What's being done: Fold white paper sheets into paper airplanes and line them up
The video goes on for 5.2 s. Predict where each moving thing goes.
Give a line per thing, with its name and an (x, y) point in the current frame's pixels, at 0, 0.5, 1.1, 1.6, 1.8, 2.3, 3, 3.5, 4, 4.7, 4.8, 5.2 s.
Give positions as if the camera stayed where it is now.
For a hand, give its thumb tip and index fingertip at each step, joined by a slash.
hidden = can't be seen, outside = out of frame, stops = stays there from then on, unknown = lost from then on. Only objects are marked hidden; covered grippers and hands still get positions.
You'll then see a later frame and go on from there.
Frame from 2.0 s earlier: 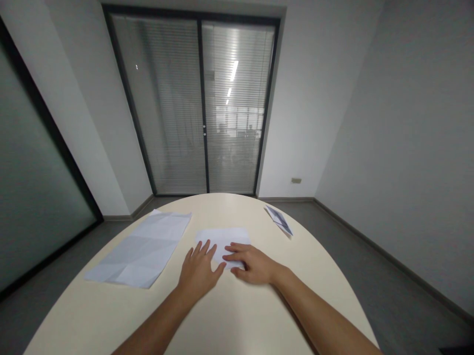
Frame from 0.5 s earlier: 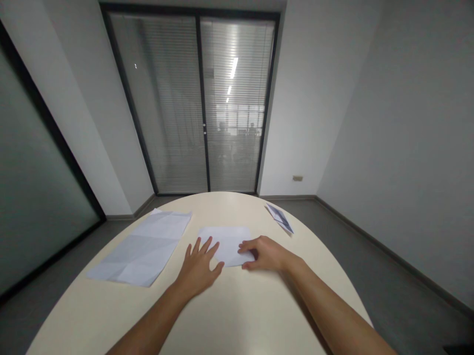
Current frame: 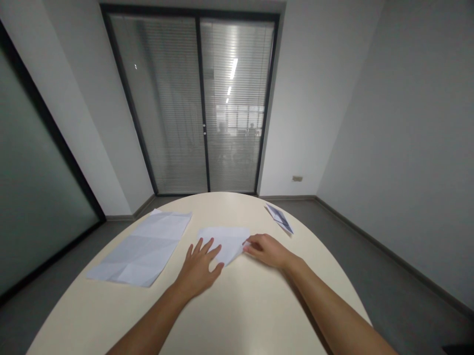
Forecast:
folded white paper sheet: (226, 246) (229, 246) (227, 243) (233, 246) (231, 247) (227, 247) (232, 255) (227, 258) (228, 254) (230, 252) stops
left hand: (220, 264)/(221, 246) (221, 266)/(227, 245) (226, 273)/(235, 257) (229, 274)/(236, 260) (227, 263)/(232, 258) (220, 256)/(222, 250) (230, 271)/(229, 251) (213, 254)/(216, 245) (223, 258)/(222, 247) (225, 267)/(228, 252) (224, 267)/(228, 254) (221, 272)/(230, 260)
right hand: (245, 249)/(247, 252) (244, 246)/(239, 236) (234, 258)/(225, 246) (241, 257)/(236, 239) (240, 264)/(230, 248) (240, 271)/(230, 265) (237, 268)/(233, 243) (238, 275)/(234, 251) (233, 270)/(232, 245) (239, 262)/(236, 247) (241, 258)/(237, 249) (244, 262)/(239, 254)

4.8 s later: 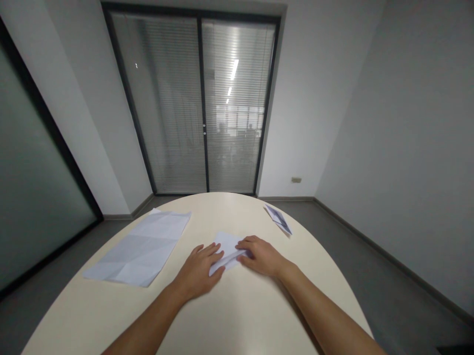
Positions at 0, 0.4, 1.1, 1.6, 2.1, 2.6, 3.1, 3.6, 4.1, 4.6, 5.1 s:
left hand: (222, 267)/(226, 254) (219, 272)/(228, 260) (219, 271)/(228, 262) (215, 260)/(221, 256) (210, 255)/(214, 251) (207, 250)/(211, 249) (230, 267)/(229, 248) (224, 266)/(222, 247) (222, 265)/(219, 248) (231, 268)/(232, 253) (224, 259)/(225, 253)
right hand: (239, 258)/(235, 249) (241, 263)/(237, 255) (236, 273)/(228, 253) (243, 253)/(238, 251) (246, 250)/(238, 244) (223, 275)/(219, 252) (229, 273)/(228, 243) (230, 272)/(233, 240) (234, 262)/(241, 238) (237, 265)/(233, 246) (234, 278)/(225, 264)

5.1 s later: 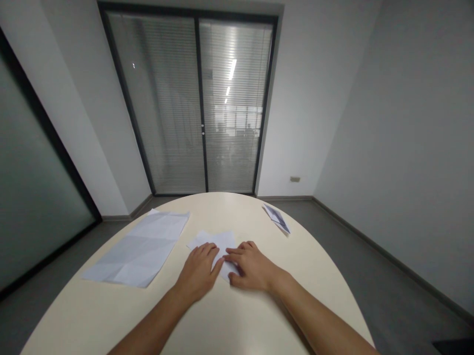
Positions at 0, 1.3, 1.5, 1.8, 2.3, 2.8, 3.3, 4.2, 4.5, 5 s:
folded white paper sheet: (222, 250) (224, 253) (226, 252) (226, 247) (227, 244) (225, 239) (226, 249) (231, 267) (225, 264) (226, 259)
left hand: (221, 258)/(222, 252) (222, 274)/(228, 258) (220, 272)/(228, 258) (215, 263)/(224, 257) (211, 254)/(218, 253) (206, 245)/(205, 244) (203, 246)/(201, 242) (218, 265)/(229, 258) (215, 259)/(224, 251) (207, 254)/(208, 251)
right hand: (230, 277)/(222, 263) (238, 264)/(229, 256) (238, 260)/(228, 256) (238, 256)/(232, 254) (241, 248)/(237, 245) (244, 237)/(244, 240) (246, 239)/(246, 232) (233, 256)/(232, 239) (230, 262)/(225, 243) unknown

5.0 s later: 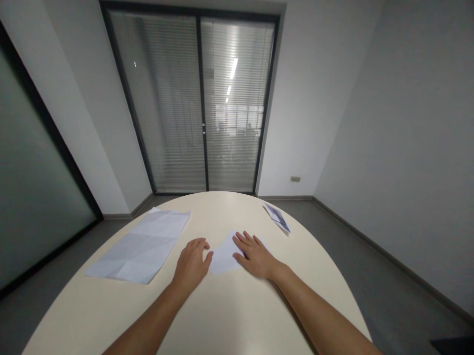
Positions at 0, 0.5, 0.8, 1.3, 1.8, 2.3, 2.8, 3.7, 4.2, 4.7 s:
folded white paper sheet: (227, 256) (226, 257) (226, 256) (226, 255) (226, 254) (226, 254) (227, 254) (236, 248) (236, 248) (231, 246)
left hand: (209, 252)/(209, 249) (208, 252)/(210, 250) (210, 252)/(210, 252) (206, 250)/(209, 249) (209, 251)/(213, 249) (212, 252)/(217, 243) (216, 254)/(221, 257) (234, 274)/(225, 255) (234, 275)/(225, 255) (225, 265)/(218, 252)

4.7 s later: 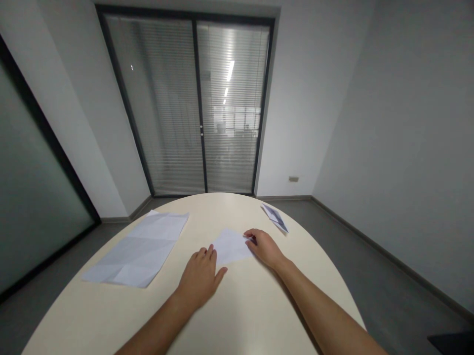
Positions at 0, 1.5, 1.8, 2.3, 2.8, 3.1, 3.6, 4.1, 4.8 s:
folded white paper sheet: (230, 248) (225, 246) (226, 242) (226, 243) (224, 243) (224, 240) (226, 244) (223, 244) (221, 252)
left hand: (225, 267)/(217, 254) (216, 260)/(213, 257) (210, 254)/(212, 254) (206, 250)/(208, 246) (206, 251)/(207, 244) (208, 249)/(214, 238) (222, 263)/(226, 251) (222, 260)/(222, 249) (221, 263)/(221, 250)
right hand: (249, 242)/(245, 236) (240, 257)/(234, 246) (244, 248)/(239, 244) (248, 242)/(243, 231) (239, 248)/(233, 240) (222, 273)/(220, 247) (230, 261)/(231, 241) (235, 258)/(230, 246) (238, 272)/(224, 267)

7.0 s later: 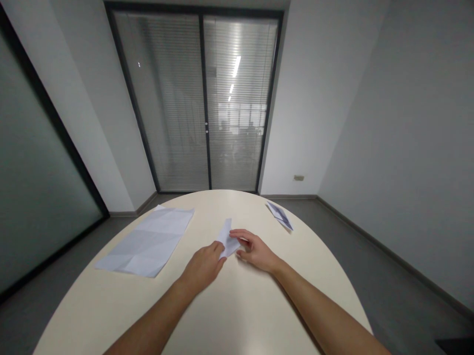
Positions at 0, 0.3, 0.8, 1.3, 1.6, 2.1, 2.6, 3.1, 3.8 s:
left hand: (224, 257)/(225, 252) (225, 258)/(226, 254) (222, 254)/(228, 254) (219, 246)/(219, 250) (215, 243)/(215, 246) (209, 243)/(208, 239) (207, 245)/(207, 239) (207, 246)/(210, 242) (206, 253)/(212, 251)
right hand: (238, 253)/(230, 237) (235, 247)/(230, 242) (238, 249)/(233, 247) (240, 244)/(238, 242) (245, 238)/(240, 237) (250, 238)/(245, 230) (250, 238)/(243, 235) (248, 240)/(244, 239) (233, 255)/(239, 234)

